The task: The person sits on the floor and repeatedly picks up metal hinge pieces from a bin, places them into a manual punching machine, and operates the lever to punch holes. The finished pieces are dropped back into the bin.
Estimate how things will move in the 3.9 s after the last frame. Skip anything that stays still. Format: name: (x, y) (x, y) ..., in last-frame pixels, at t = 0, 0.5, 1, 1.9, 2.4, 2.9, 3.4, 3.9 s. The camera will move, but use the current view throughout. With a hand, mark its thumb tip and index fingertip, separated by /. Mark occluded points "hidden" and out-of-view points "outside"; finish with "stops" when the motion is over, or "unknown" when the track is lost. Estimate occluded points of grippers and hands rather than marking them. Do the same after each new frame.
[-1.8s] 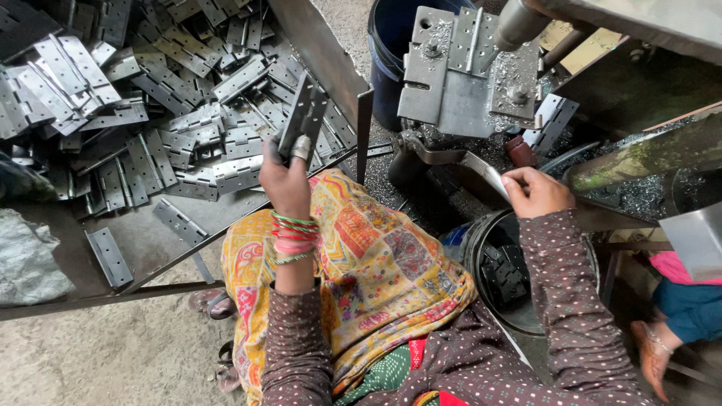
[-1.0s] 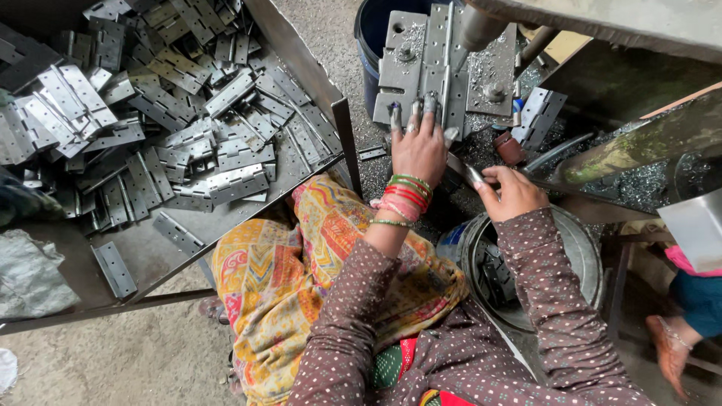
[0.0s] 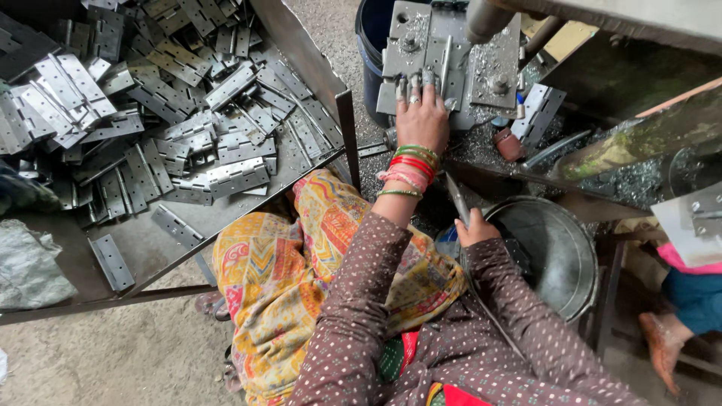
metal machine lever: (457, 200) (464, 192) (466, 184) (467, 185) (462, 182) (463, 180) (458, 196) (460, 195)
steel hinge: (446, 68) (450, 54) (449, 39) (458, 136) (427, 101) (447, 94) (447, 90) (447, 87)
left hand: (437, 108)/(433, 96) (444, 99)/(440, 92) (438, 84)/(436, 82) (450, 155)/(451, 142) (442, 119)/(422, 98) (455, 125)/(439, 112) (448, 121)/(439, 106) (444, 123)/(439, 114)
right hand: (453, 217)/(473, 205) (457, 214)/(480, 205) (462, 213)/(488, 205) (484, 187)/(512, 167) (478, 191)/(501, 174) (478, 194)/(495, 178) (450, 220)/(469, 212) (453, 217)/(471, 206)

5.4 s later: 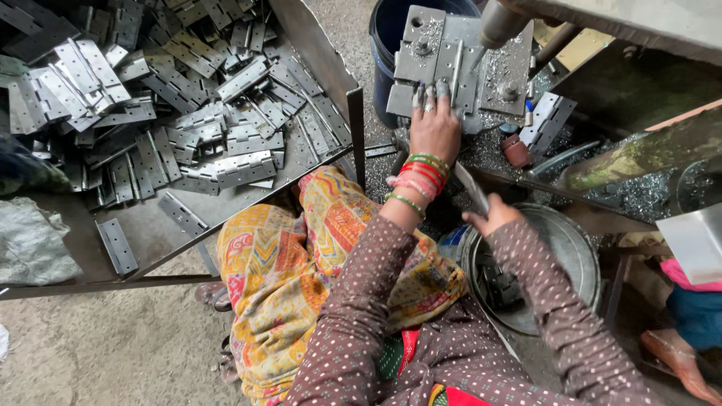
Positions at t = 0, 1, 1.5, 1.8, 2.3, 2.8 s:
metal machine lever: (470, 187) (466, 200) (465, 201) (477, 188) (518, 168) (513, 173)
steel hinge: (456, 73) (464, 44) (468, 35) stops
steel hinge: (245, 168) (245, 168) (245, 168) (245, 168) (252, 161) (271, 159)
left hand: (450, 114)/(444, 103) (454, 93)/(450, 96) (457, 89)/(455, 92) (460, 100)/(461, 79) (262, 159)/(226, 153) (276, 160)/(259, 153)
right hand: (462, 214)/(489, 204) (457, 226)/(474, 222) (453, 218)/(475, 209) (462, 213)/(477, 203) (546, 173)/(560, 168) (537, 178)/(549, 174)

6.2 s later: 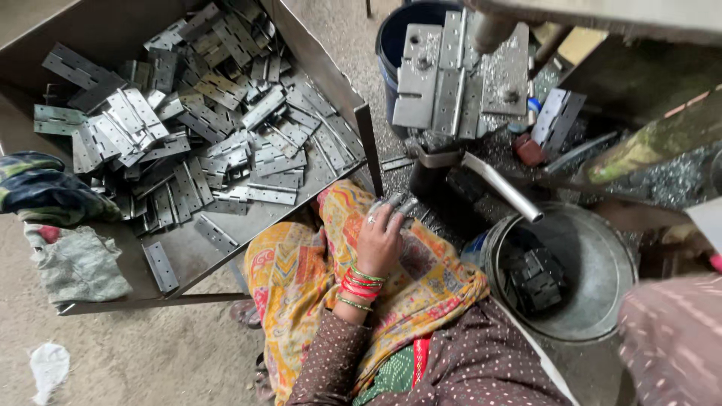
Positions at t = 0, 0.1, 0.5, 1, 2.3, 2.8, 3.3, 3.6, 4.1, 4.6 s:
metal machine lever: (496, 184) (496, 184) (483, 171) (482, 202) (480, 205) (480, 206) (480, 209) (488, 197) (490, 194) (484, 190)
steel hinge: (457, 103) (457, 103) (460, 97) (457, 93) (457, 81) (463, 65) (463, 47) (460, 56) (482, 144) (442, 101)
left hand: (397, 230)/(401, 210) (408, 219)/(411, 197) (458, 134)/(453, 127) (461, 143)/(453, 136) (453, 128)/(449, 121) (460, 114)/(458, 108) (457, 95)/(456, 97) (457, 107)/(454, 113) (471, 159)/(471, 148) (450, 122)/(438, 104)

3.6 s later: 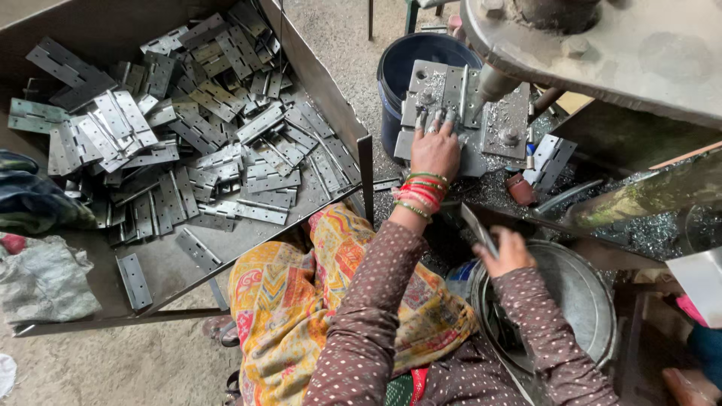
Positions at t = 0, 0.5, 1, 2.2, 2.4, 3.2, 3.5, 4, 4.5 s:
metal machine lever: (477, 229) (481, 229) (475, 224) (476, 225) (468, 237) (473, 229) (470, 239) (500, 205) (528, 211)
steel hinge: (463, 96) (483, 189) (442, 138) (459, 121) (459, 120) (464, 103) (466, 88) stops
left hand: (454, 141)/(450, 145) (466, 196)/(468, 186) (447, 155)/(436, 136) (454, 148)/(450, 139) (451, 155)/(447, 145) (455, 152)/(452, 147) (457, 136)/(454, 134) (363, 179)/(352, 167) (298, 175)/(264, 162)
right hand: (477, 247)/(497, 232) (500, 230)/(520, 216) (492, 236)/(508, 219) (471, 253)/(493, 236) (460, 256)/(480, 244) (467, 255)/(492, 241) (465, 255)/(486, 248) (504, 232)/(520, 228) (548, 229)/(557, 221)

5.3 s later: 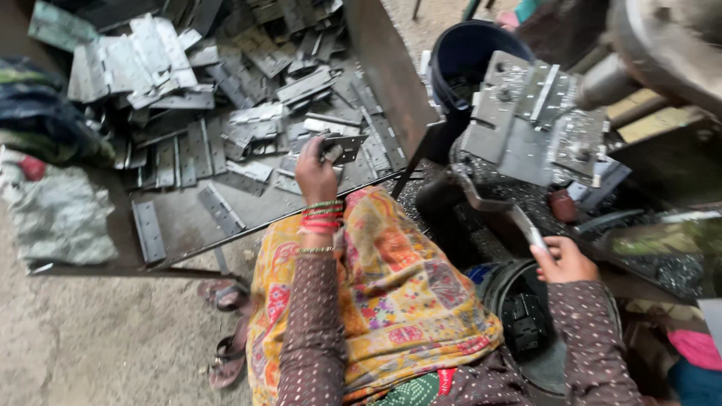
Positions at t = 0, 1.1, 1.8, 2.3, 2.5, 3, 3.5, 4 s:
metal machine lever: (527, 228) (487, 243) (487, 244) (487, 244) (486, 245) (484, 247) (503, 233) (502, 232)
steel hinge: (341, 149) (532, 144) (532, 123) (542, 110) (543, 110) (543, 92) (533, 172) (509, 148)
left hand: (329, 153)/(324, 137) (495, 174)/(492, 160) (500, 156)/(495, 151) (506, 149)/(503, 142) (504, 154)/(502, 145) (502, 134)/(500, 133) (493, 207)/(498, 189) (525, 157)/(527, 143)
right hand: (536, 248)/(544, 243) (481, 259)/(503, 246) (477, 263)/(499, 251) (480, 263)/(503, 254) (475, 267)/(500, 256) (475, 263)/(497, 254) (514, 247)/(540, 233) (514, 248)/(539, 235)

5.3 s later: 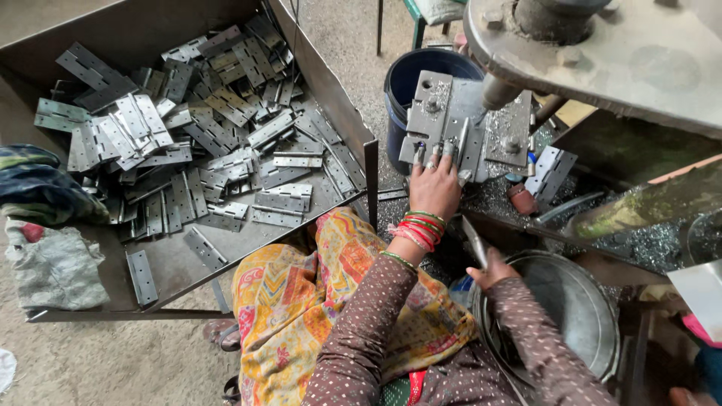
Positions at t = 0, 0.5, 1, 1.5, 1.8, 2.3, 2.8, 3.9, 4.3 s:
metal machine lever: (474, 240) (469, 245) (474, 245) (473, 240) (473, 243) (468, 247) (493, 219) (497, 225) (488, 226)
steel hinge: (463, 144) (461, 124) (467, 116) (468, 116) (468, 115) (469, 98) stops
steel hinge: (283, 198) (283, 198) (283, 198) (283, 198) (283, 198) (283, 198) (283, 198) (292, 189) (374, 144)
left hand: (453, 176)/(449, 169) (446, 166)/(443, 155) (457, 161)/(455, 157) (458, 157)/(458, 151) (457, 161)/(455, 156) (457, 142)/(456, 146) (356, 177)/(340, 160) (285, 200)/(273, 184) (363, 156)/(349, 138)
right hand: (464, 265)/(491, 249) (461, 269)/(485, 252) (467, 267)/(489, 250) (463, 263)/(488, 250) (461, 263)/(486, 244) (459, 265)/(480, 259) (504, 238)/(521, 225) (511, 242)/(523, 233) (498, 243)/(509, 234)

